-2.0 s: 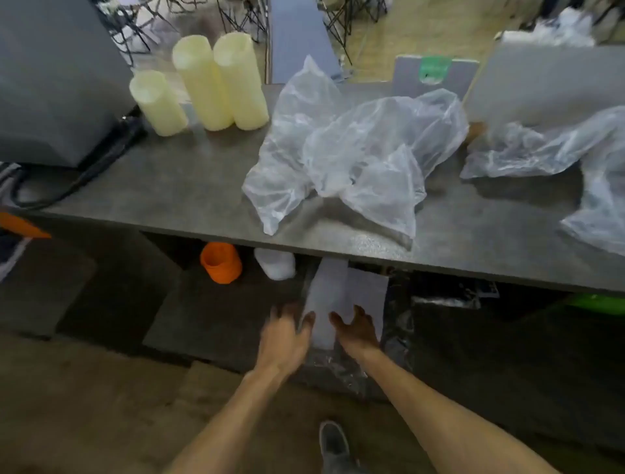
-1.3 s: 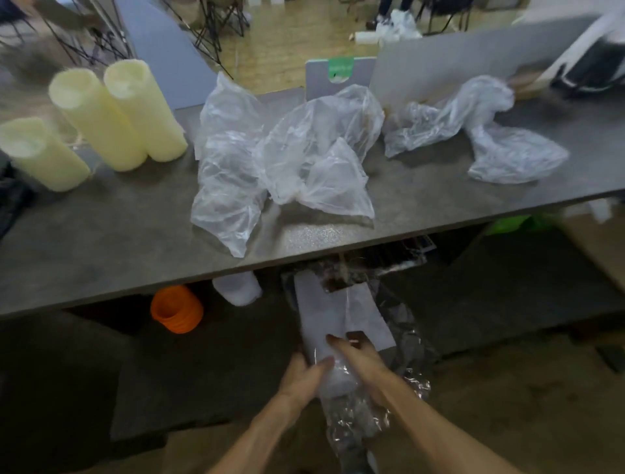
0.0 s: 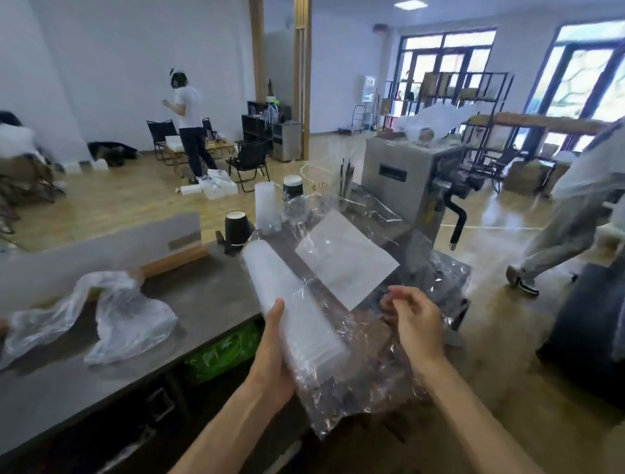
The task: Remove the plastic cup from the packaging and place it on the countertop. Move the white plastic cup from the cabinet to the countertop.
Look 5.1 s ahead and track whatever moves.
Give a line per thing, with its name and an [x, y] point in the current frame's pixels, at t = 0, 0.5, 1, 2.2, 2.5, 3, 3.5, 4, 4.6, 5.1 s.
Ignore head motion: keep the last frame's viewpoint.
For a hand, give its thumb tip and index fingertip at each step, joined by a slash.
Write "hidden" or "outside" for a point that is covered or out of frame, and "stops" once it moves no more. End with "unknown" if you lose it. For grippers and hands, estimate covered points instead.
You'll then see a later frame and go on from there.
clear plastic packaging bag with white label: [356, 298] [321, 245] [278, 228] [180, 271] [180, 271] [180, 271] [180, 271] [148, 311] [16, 385] [23, 374]
tall stack of translucent plastic cups: [291, 308] [287, 235] [284, 230] [308, 242] [283, 200] [274, 200] [278, 205] stops
left hand: [288, 302]/[310, 309] [288, 234]/[294, 244] [255, 235]/[267, 234] [302, 249]/[282, 219] [307, 215]/[281, 202] [294, 208]/[267, 203] [288, 210]/[272, 193] [138, 297]/[115, 291] [76, 387]/[19, 391] outside

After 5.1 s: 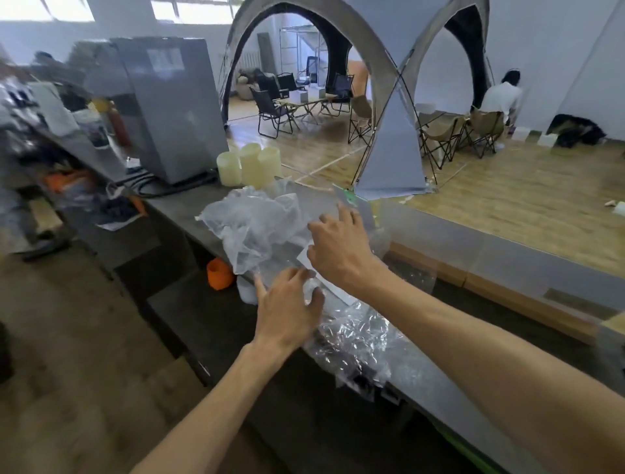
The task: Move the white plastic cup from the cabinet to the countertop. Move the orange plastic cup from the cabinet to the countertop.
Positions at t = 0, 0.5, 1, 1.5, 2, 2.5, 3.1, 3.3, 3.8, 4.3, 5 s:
short translucent white plastic cup stack: [247, 290] [247, 290] [247, 290] [250, 286] [239, 298] [238, 377] outside outside outside outside outside
left hand: [318, 283]/[318, 271] [172, 299]/[179, 283] [193, 299]/[198, 290] [237, 278]/[240, 271] [228, 283]/[234, 284] [223, 354]/[243, 349] outside outside outside outside [347, 422]/[355, 419]
right hand: [315, 246]/[318, 234] [166, 272]/[175, 275] [212, 317]/[220, 318] [250, 280]/[265, 284] [240, 291]/[242, 293] [231, 380]/[244, 380] outside outside outside outside [386, 439]/[390, 432]

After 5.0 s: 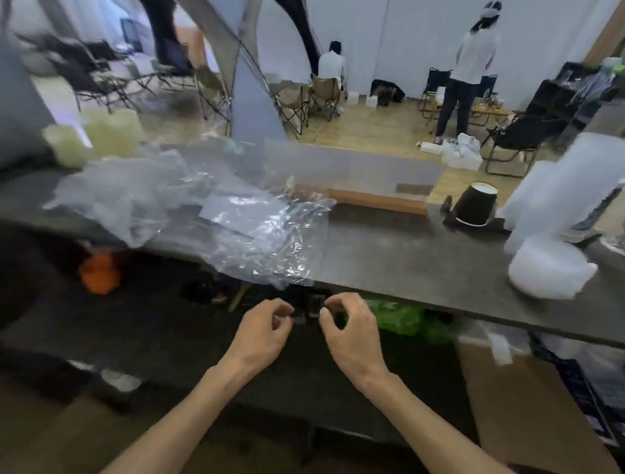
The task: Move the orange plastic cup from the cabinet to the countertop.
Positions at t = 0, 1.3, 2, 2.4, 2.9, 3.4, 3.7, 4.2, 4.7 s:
orange plastic cup-shaped stack: [101, 273] [94, 273] [74, 302] [74, 340] [266, 367] [427, 267] [444, 219] [440, 208] [439, 211]
left hand: [290, 320]/[295, 315] [77, 265]/[80, 256] [58, 307]/[70, 286] [54, 364]/[86, 310] [253, 392]/[272, 329] [422, 295]/[414, 250] [441, 242]/[438, 211] [435, 235]/[428, 205] [393, 254]/[395, 249]
right hand: [322, 310]/[324, 304] [94, 267]/[118, 270] [76, 299]/[102, 300] [70, 340]/[108, 335] [267, 370]/[308, 360] [412, 273]/[447, 265] [431, 226]/[456, 223] [427, 213]/[449, 213] [396, 246]/[402, 252]

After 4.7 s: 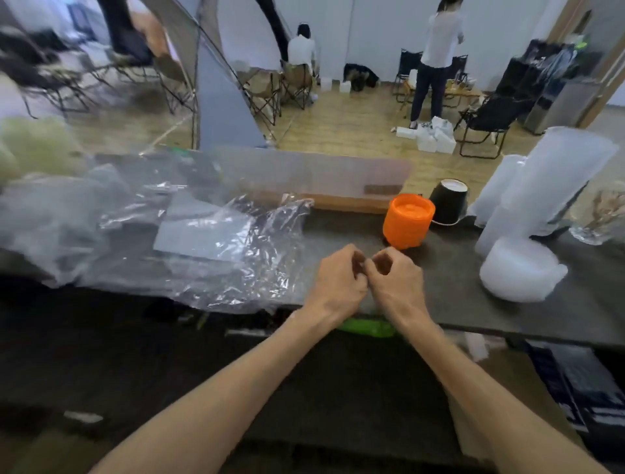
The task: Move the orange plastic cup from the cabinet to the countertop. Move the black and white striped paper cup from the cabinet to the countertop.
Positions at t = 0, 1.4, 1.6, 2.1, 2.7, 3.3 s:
black and white striped paper cup stack: hidden [84, 407] [84, 407] [84, 407] [83, 417] outside
left hand: [361, 271]/[362, 265] outside outside [68, 453]/[74, 444] [123, 422]/[117, 393] outside/[115, 456]
right hand: [364, 261]/[370, 267] outside outside [84, 453]/[77, 440] [111, 420]/[144, 391] [90, 471]/[126, 446]

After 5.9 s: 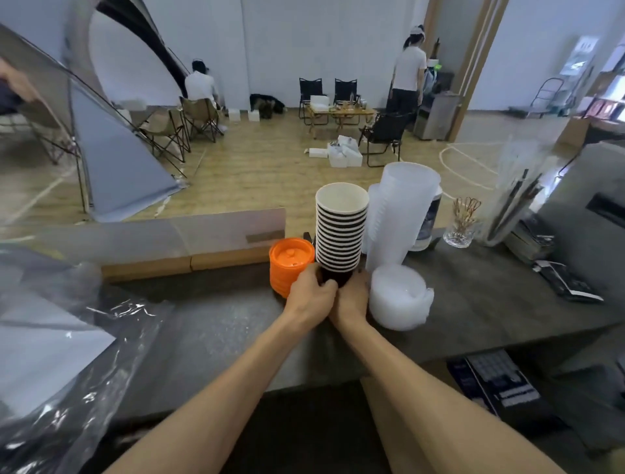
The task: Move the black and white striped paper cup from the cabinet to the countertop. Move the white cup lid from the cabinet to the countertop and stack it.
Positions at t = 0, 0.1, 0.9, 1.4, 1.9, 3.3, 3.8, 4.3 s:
left hand: [334, 284]/[330, 268] [330, 304]/[325, 284] outside unknown
right hand: [339, 278]/[352, 270] [345, 285]/[340, 286] outside outside outside outside unknown

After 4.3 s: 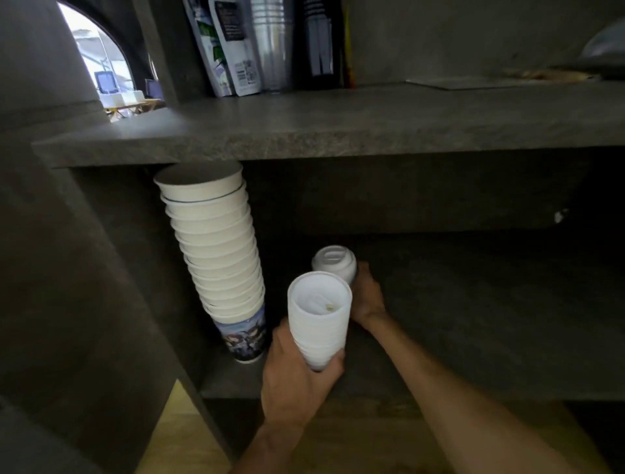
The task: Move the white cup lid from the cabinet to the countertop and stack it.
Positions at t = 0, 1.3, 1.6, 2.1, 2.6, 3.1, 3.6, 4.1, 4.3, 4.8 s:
taller stack of white cup lids: [319, 318] hidden hidden hidden hidden outside outside hidden hidden hidden
shorter stack of white cup lids: [334, 264] hidden hidden hidden hidden hidden hidden hidden hidden outside

